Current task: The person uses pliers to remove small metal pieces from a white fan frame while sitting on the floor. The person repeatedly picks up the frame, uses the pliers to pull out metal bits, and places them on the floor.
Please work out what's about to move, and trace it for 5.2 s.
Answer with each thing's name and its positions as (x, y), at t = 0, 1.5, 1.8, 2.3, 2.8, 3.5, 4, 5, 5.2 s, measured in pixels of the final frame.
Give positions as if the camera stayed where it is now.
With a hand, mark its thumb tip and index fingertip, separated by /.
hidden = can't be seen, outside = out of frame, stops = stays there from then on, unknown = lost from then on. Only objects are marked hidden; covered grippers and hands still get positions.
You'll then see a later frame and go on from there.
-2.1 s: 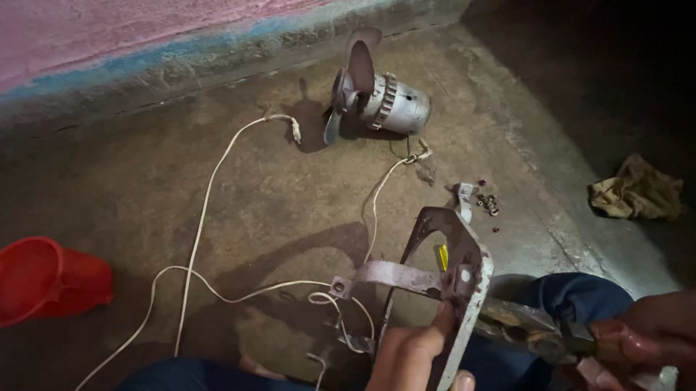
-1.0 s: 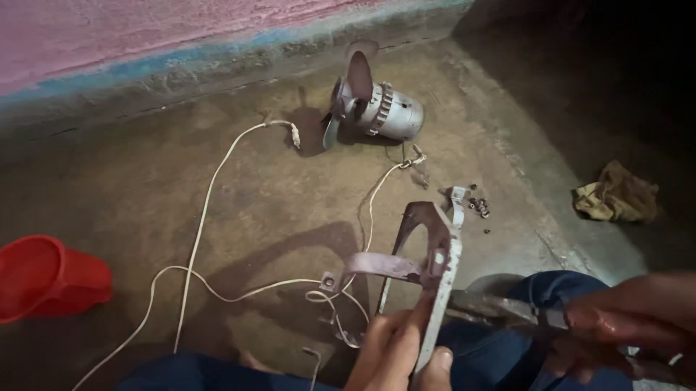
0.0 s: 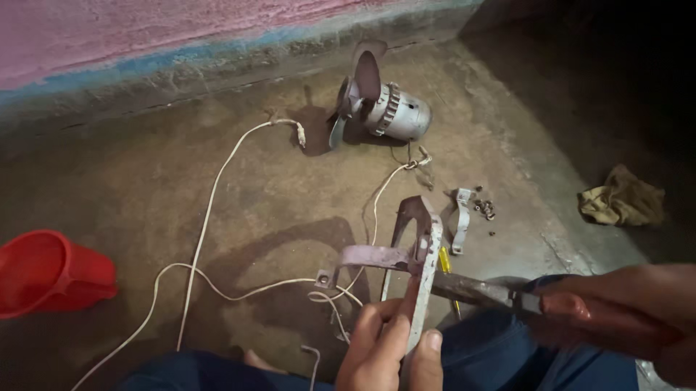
white metal fan frame: (411, 277) (294, 292) (300, 287) (301, 284) (297, 282) (262, 184) (267, 185) (291, 200) (286, 193)
red-handled pliers: (542, 306) (428, 298) (424, 269) (420, 270) (419, 270) (414, 273) (415, 270) (363, 284) (368, 271)
left hand: (429, 336)/(414, 286) (218, 253)/(234, 251) (226, 240)/(243, 250) (228, 238)/(240, 244) (228, 236)/(240, 223) (262, 243)/(251, 210) (267, 251)/(256, 217) (266, 269)/(267, 234) (261, 258)/(263, 218)
right hand: (612, 342)/(551, 329) (443, 319)/(434, 285) (429, 283)/(442, 260) (428, 303)/(432, 256) (428, 302)/(432, 252) (431, 304)/(432, 294) (426, 303)/(421, 297) (400, 339)/(368, 328) (382, 284)/(374, 286)

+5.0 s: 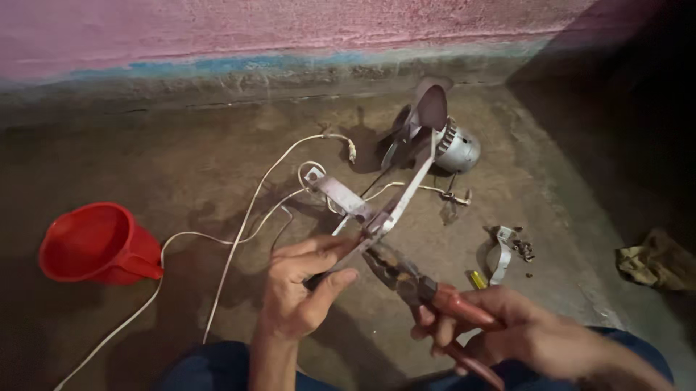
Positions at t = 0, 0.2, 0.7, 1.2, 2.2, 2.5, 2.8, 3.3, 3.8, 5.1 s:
white metal fan frame: (383, 212) (380, 204) (386, 196) (390, 179) (390, 189) (391, 195) (392, 194) (386, 187) (390, 185) (388, 197)
red-handled pliers: (437, 302) (437, 292) (441, 283) (456, 246) (458, 277) (457, 286) (458, 282) (449, 288) (449, 282) (457, 273)
left hand: (350, 273)/(355, 240) (349, 262)/(354, 224) (358, 236)/(357, 222) (371, 226)/(369, 207) (363, 244)/(361, 222) (362, 245)/(359, 229) (361, 243)/(357, 228) (355, 239)/(352, 229) (358, 233)/(354, 219) (335, 247)/(337, 220)
right hand: (476, 361)/(440, 346) (457, 305)/(438, 307) (470, 347)/(455, 317) (455, 259)/(476, 232) (532, 321)/(449, 304) (533, 309)/(437, 317) (535, 312)/(436, 304) (516, 324)/(442, 323) (477, 308)/(463, 296) (507, 323)/(451, 287)

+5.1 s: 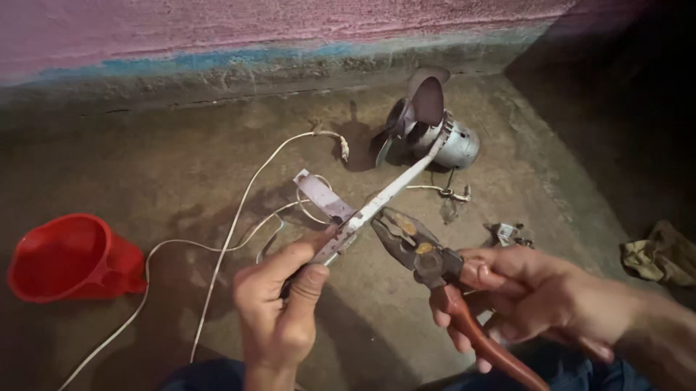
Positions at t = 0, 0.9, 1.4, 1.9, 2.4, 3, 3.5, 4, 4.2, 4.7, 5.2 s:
white metal fan frame: (378, 203) (351, 201) (359, 201) (349, 197) (343, 194) (308, 221) (288, 220) (324, 222) (410, 221) (449, 255) (433, 246)
red-handled pliers: (455, 280) (410, 302) hidden hidden hidden (436, 316) stops
white power cord: (233, 249) (233, 249) (233, 249) (233, 249) (233, 249) (233, 249) (233, 249) (233, 249) (233, 249) (233, 249) (312, 202)
left hand: (321, 260)/(323, 230) (308, 260)/(300, 220) (338, 252)/(330, 213) (336, 249)/(332, 213) (328, 249)/(320, 211) (256, 270)/(265, 212) (205, 251)/(229, 217) (293, 271)/(298, 201) (399, 319)/(404, 222) (320, 244)/(295, 203) (343, 247)/(344, 240)
right hand: (511, 341)/(449, 299) (416, 326)/(416, 286) (361, 236)/(360, 220) (348, 229)/(353, 216) (346, 235)/(353, 211) (391, 304)/(382, 280) (426, 346)/(415, 318) (414, 347)/(406, 314) (382, 333)/(395, 299) (465, 304)/(456, 303) (458, 317)/(445, 312)

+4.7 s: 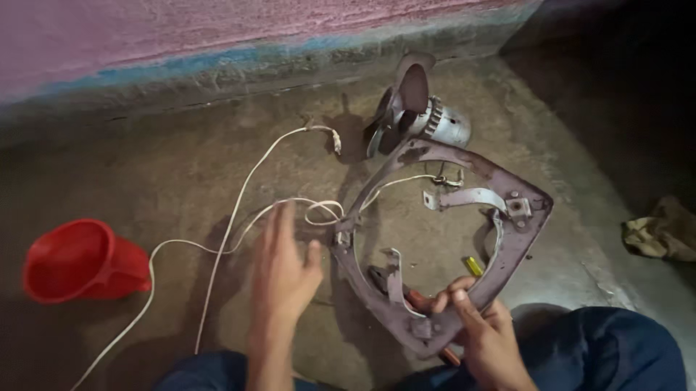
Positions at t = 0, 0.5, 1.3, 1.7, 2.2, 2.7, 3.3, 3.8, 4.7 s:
white metal fan frame: (440, 244) (423, 236) (438, 256) (448, 258) (401, 283) (367, 275) (314, 252) (325, 246) (325, 246)
red-handled pliers: (413, 299) (413, 299) (413, 299) (413, 299) (413, 299) (413, 299) (421, 311) (458, 290) (432, 277)
white power cord: (231, 252) (281, 203) (261, 234) (235, 220) (261, 162) (244, 173) stops
left hand: (312, 240)/(285, 202) (333, 242)/(334, 235) (282, 243)/(270, 245) (256, 218)/(251, 227) (254, 144)/(254, 139) (331, 279)/(312, 282) (299, 257)/(284, 259) (302, 263)/(292, 256) (372, 294)/(355, 272)
right hand: (458, 292)/(449, 291) (450, 305)/(439, 301) (478, 283)/(469, 284) (505, 286)/(495, 284) (476, 307)/(466, 306) (425, 283)/(420, 275) (413, 320)/(418, 295) (450, 322)/(466, 303) (455, 285)/(471, 279)

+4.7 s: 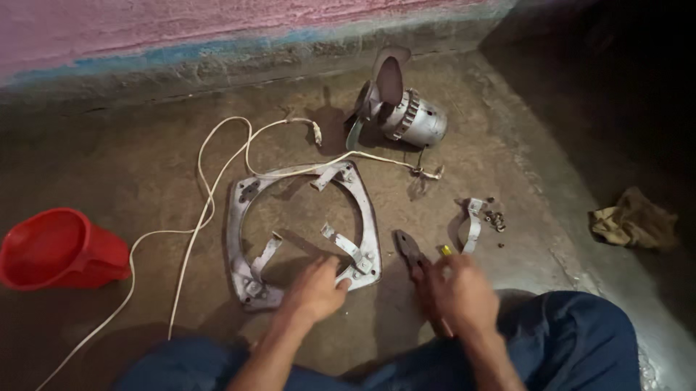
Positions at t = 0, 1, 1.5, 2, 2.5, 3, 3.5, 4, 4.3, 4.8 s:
white metal fan frame: (302, 234) (301, 244) (298, 242) (300, 242) (299, 243) (278, 232) (348, 221) (293, 211) (301, 198) (303, 194)
red-handled pliers: (423, 277) (423, 277) (423, 277) (423, 277) (423, 277) (417, 274) (432, 263) (348, 327) (329, 296) (350, 285)
yellow screwdriver: (447, 254) (391, 259) (382, 266) (382, 271) (443, 237) (514, 273) stops
left hand: (348, 279)/(333, 259) (344, 278)/(347, 275) (344, 281)/(352, 273) (345, 280)/(354, 272) (353, 285)/(358, 275) (344, 250)/(319, 242) (345, 255)/(287, 205) (252, 269)/(248, 233) (235, 254)/(256, 227) (232, 266)/(265, 236)
right hand: (428, 270)/(444, 265) (400, 259)/(413, 240) (389, 267)/(396, 248) (389, 272)/(389, 256) (434, 250)/(441, 229) (417, 302)/(437, 266) (426, 297)/(419, 283) (417, 367)/(371, 383) (440, 359)/(369, 362) (424, 332)/(379, 293)

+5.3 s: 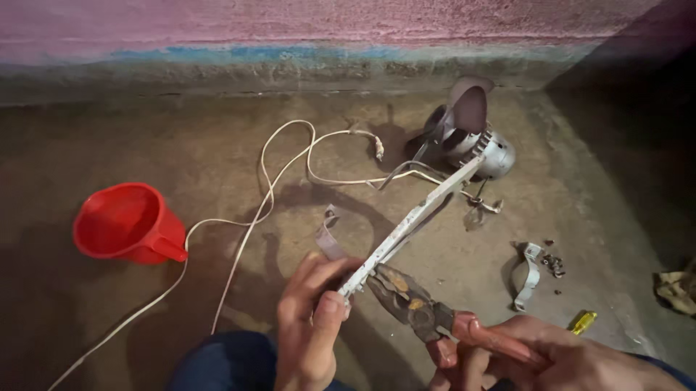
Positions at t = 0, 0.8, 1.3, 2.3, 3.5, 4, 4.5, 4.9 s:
white metal fan frame: (405, 230) (409, 240) (389, 250) (415, 254) (441, 256) (433, 234) stops
red-handled pliers: (451, 332) (442, 338) (442, 342) (460, 364) (493, 378) (496, 334) (481, 352) (479, 361)
left hand: (337, 298)/(357, 265) (339, 291)/(355, 269) (339, 283)/(344, 260) (349, 309)/(374, 286) (385, 316)/(401, 289) (386, 301)/(400, 272) (368, 306)/(386, 284) (363, 303)/(384, 272)
right hand: outside/(473, 371) (474, 360)/(450, 339) (475, 348)/(440, 348) (491, 351)/(464, 376) (508, 358)/outside (490, 345)/(525, 306) outside/(475, 365) outside

